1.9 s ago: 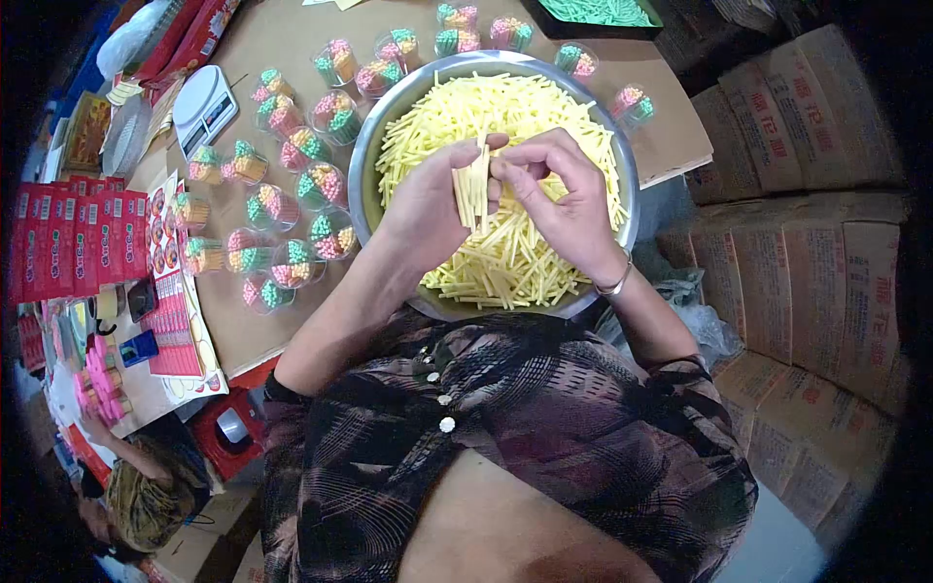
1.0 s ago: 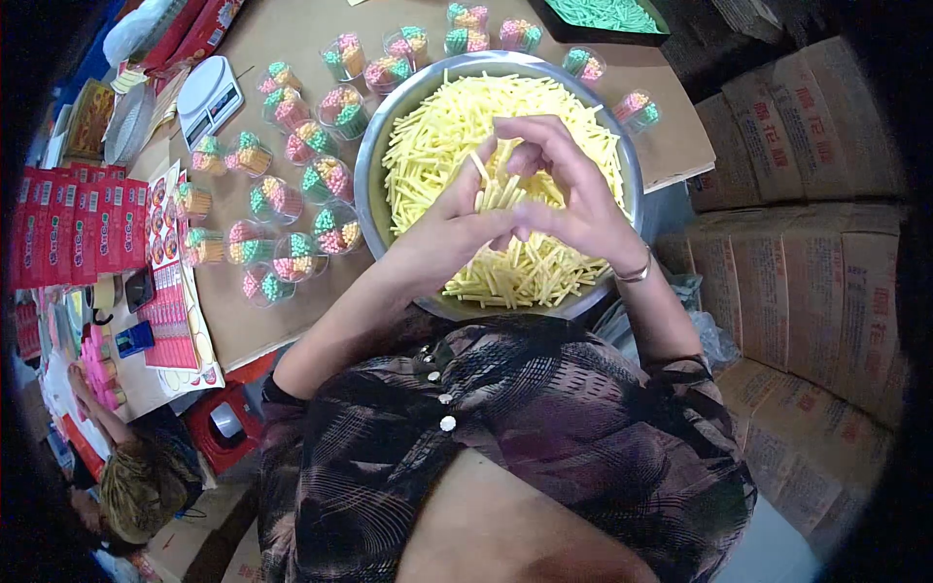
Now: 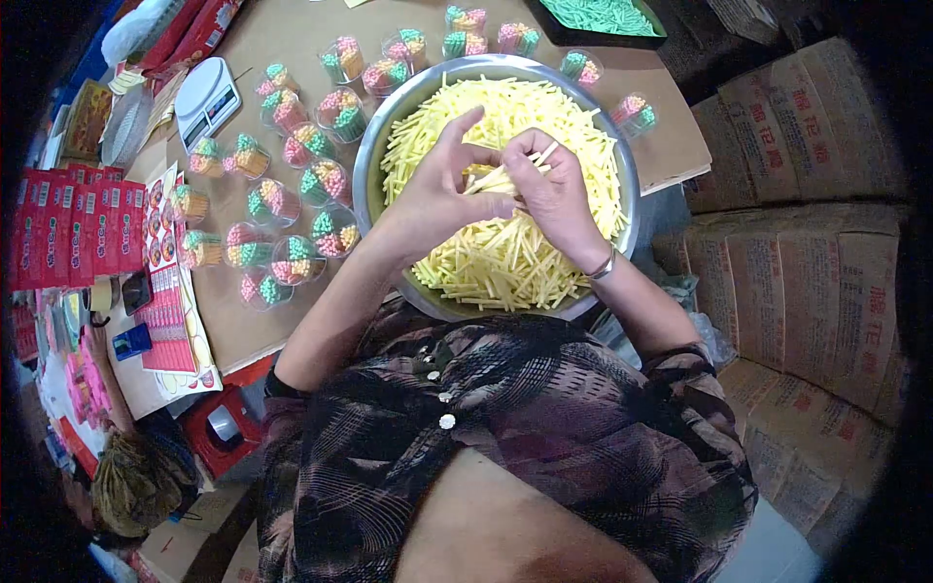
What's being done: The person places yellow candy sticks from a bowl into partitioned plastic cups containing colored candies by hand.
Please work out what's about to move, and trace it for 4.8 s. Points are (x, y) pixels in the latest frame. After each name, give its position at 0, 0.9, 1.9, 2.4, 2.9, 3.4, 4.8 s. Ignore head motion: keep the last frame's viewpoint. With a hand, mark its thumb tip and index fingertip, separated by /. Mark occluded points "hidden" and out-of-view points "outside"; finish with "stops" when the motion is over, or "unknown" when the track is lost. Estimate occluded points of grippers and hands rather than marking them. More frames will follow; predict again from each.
partitioned clear plastic cup of candy sticks: (264, 289) (264, 289) (450, 213) (457, 207) (467, 212) (472, 212) (397, 174)
bunch of yellow candy sticks: (504, 176) (525, 136) (467, 183) (476, 181) (504, 188) (492, 185) hidden
left hand: (501, 200)/(481, 118) (287, 306)/(222, 303) (467, 251)/(435, 174) (468, 244)/(437, 172) (474, 248)/(448, 172) (478, 247)/(453, 172) (462, 205)/(437, 121)
right hand: (504, 163)/(500, 170) (486, 139)/(503, 148) (463, 178)/(479, 169) (485, 174)/(496, 164) (488, 187)/(507, 181) (479, 169)/(494, 169) (545, 177)/(544, 152)

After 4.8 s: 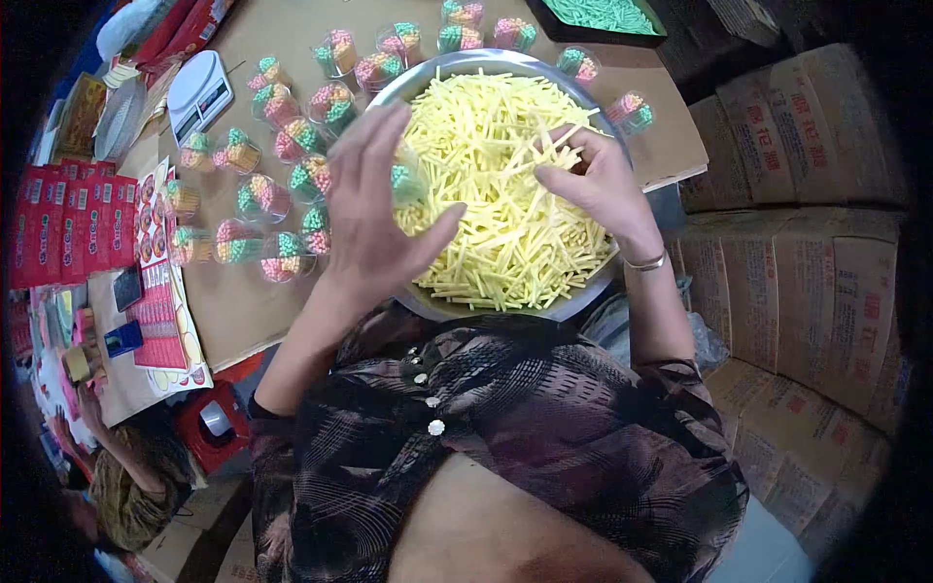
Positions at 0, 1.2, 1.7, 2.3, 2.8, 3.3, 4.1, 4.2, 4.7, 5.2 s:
partitioned clear plastic cup of candy sticks: (397, 178) (397, 178) (397, 178) (397, 178) (397, 178) (397, 178) (412, 188) (415, 188) (452, 194) (457, 195)
bunch of yellow candy sticks: (551, 157) (510, 192) (512, 175) (526, 174) (517, 169) (546, 184) (514, 169) (535, 153) (462, 159) (469, 169)
left hand: (453, 204)/(428, 118) (514, 213)/(509, 171) (499, 188)/(505, 175) (496, 169)/(490, 167) (501, 145)/(501, 158) (504, 159)/(510, 167) (441, 220)/(391, 150) (450, 221)/(400, 151) (477, 215)/(438, 151) (476, 214)/(445, 153)
right hand: (539, 176)/(539, 150) (515, 177)/(511, 170) (516, 173)/(514, 171) (540, 159)/(538, 161) (522, 163)/(517, 155) (515, 163)/(524, 161) (517, 164)/(525, 163) (525, 153)/(535, 153) (472, 156)/(485, 151) (484, 170)/(489, 162)

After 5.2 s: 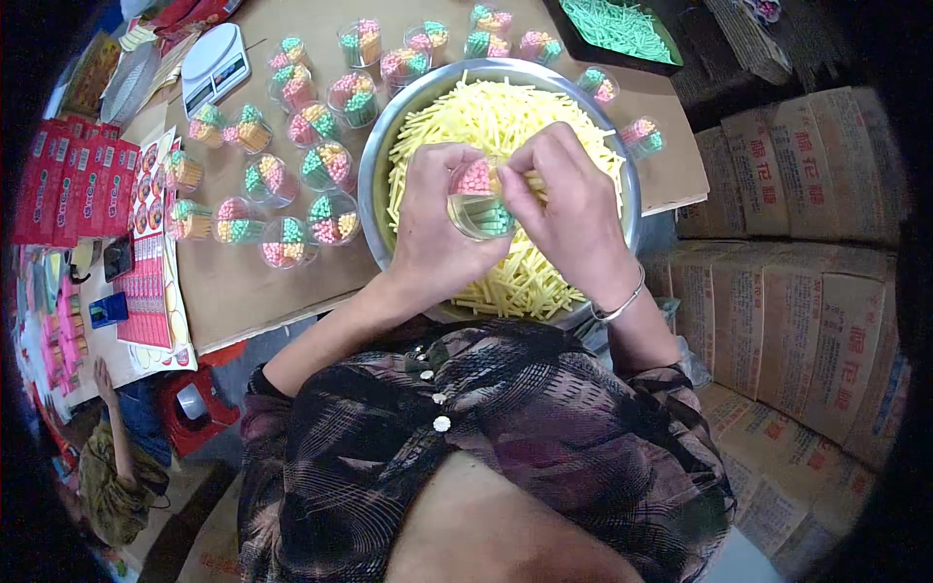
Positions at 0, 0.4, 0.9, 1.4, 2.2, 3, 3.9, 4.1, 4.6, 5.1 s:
partitioned clear plastic cup of candy sticks: (483, 198) (485, 202) (475, 191) (484, 181) (301, 196) (219, 282) stops
left hand: (495, 220)/(475, 156) (498, 226)/(475, 159) (513, 223)/(476, 153) (518, 217)/(485, 140) (327, 211)/(254, 178) (498, 159)/(434, 132) (514, 201)/(505, 139) (500, 193)/(497, 130) (529, 201)/(517, 100) (543, 211)/(515, 96)
right hand: (512, 178)/(519, 170) (488, 196)/(506, 103) (491, 223)/(496, 113) (504, 238)/(501, 112) (562, 161)/(552, 137) (563, 141)/(567, 123) (548, 181)/(537, 161) (573, 171)/(567, 145) (524, 169)/(517, 163) (528, 166)/(526, 170)

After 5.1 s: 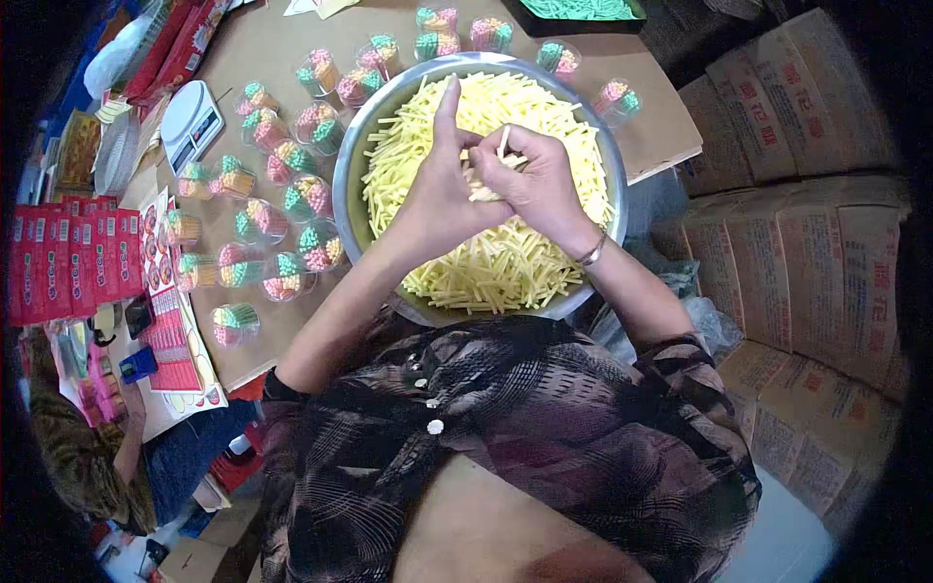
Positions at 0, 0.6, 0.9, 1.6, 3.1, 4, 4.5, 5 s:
partitioned clear plastic cup of candy sticks: (242, 265) (242, 265) (242, 265) (242, 265) (231, 264) (379, 223) (386, 224) (357, 235)
bunch of yellow candy sticks: (490, 169) (506, 157) (487, 155) (483, 152) (478, 153) (385, 189) (403, 243) (378, 247)
left hand: (508, 200)/(456, 92) (496, 140)/(473, 109) (475, 141)/(467, 129) (451, 131)/(465, 141) (245, 266)/(217, 260) (400, 261)/(364, 165) (411, 272)/(395, 171) (389, 282)/(356, 180)
right hand: (482, 159)/(482, 163) (496, 131)/(489, 136) (494, 132)/(483, 138) (481, 137)/(484, 137) (450, 155)/(468, 158) (355, 185)/(375, 182) (377, 231)/(387, 218) (482, 147)/(490, 122)

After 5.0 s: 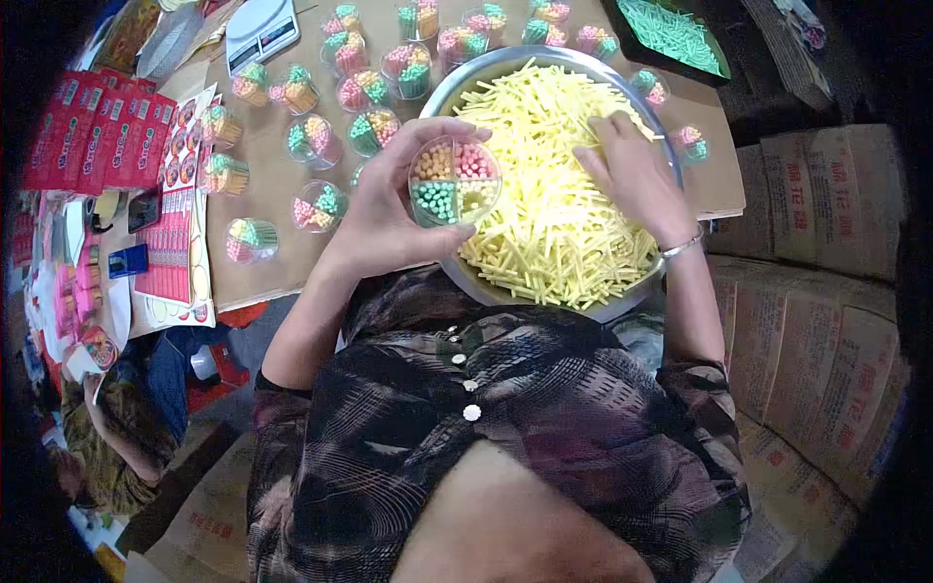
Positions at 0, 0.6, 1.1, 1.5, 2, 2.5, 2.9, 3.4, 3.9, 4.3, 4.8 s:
partitioned clear plastic cup of candy sticks: (453, 182) (258, 184) (263, 180) (271, 186) stops
bunch of yellow candy sticks: (475, 201) (277, 181) hidden hidden hidden hidden hidden hidden hidden hidden hidden
bunch of yellow candy sticks: hidden (616, 143) (621, 141) (566, 152) (552, 143) (559, 148) (558, 149) (549, 152) (597, 152) (603, 155) (584, 145)
left hand: (474, 241)/(474, 129) (278, 199)/(239, 145) (274, 173)/(246, 143) (567, 197)/(562, 193) (552, 166)/(555, 183) (557, 166)/(556, 182) (547, 144)/(551, 156) (524, 134)/(520, 130) (246, 180)/(228, 173) (268, 250)/(202, 250) (275, 215)/(219, 192)
right hand: (581, 144)/(592, 124) (605, 155)/(608, 146) (614, 153)/(612, 159) (558, 161)/(553, 161) (566, 170)/(569, 135) (576, 162)/(569, 131) (570, 146)/(563, 139) (537, 162)/(531, 137) (563, 148)/(553, 136) (574, 159)/(564, 152) (570, 155)/(564, 148)

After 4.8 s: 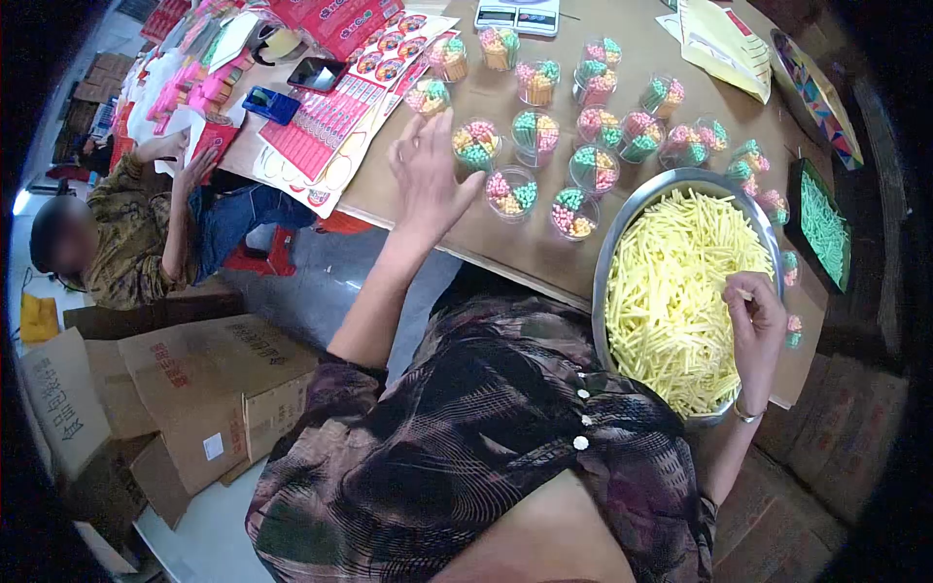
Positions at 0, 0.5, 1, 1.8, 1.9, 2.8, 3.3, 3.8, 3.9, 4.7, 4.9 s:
partitioned clear plastic cup of candy sticks: (475, 144) (500, 127) (715, 180) (737, 206) (735, 208) (706, 197) (471, 92) (476, 100) stops
bunch of yellow candy sticks: (744, 294) (749, 294) (796, 268) (787, 220) (783, 220) hidden hidden hidden hidden hidden hidden
left hand: (470, 172)/(441, 116) (530, 161)/(478, 96) (730, 213)/(727, 132) (748, 221)/(761, 163) (748, 221)/(761, 169) (729, 240)/(711, 158) (499, 108)/(460, 78) (493, 122)/(460, 84) (484, 117)/(440, 71) (648, 333)/(691, 310) (645, 331)/(676, 288)
right hand: (730, 295)/(729, 287) (735, 295)/(734, 288) (786, 273)/(792, 257) (779, 217)/(786, 211) (774, 214)/(782, 208) (690, 268)/(749, 187) (787, 275)/(787, 244) (767, 286)/(770, 265) (764, 285)/(767, 266) (756, 340)/(765, 320) (739, 366)/(753, 346)

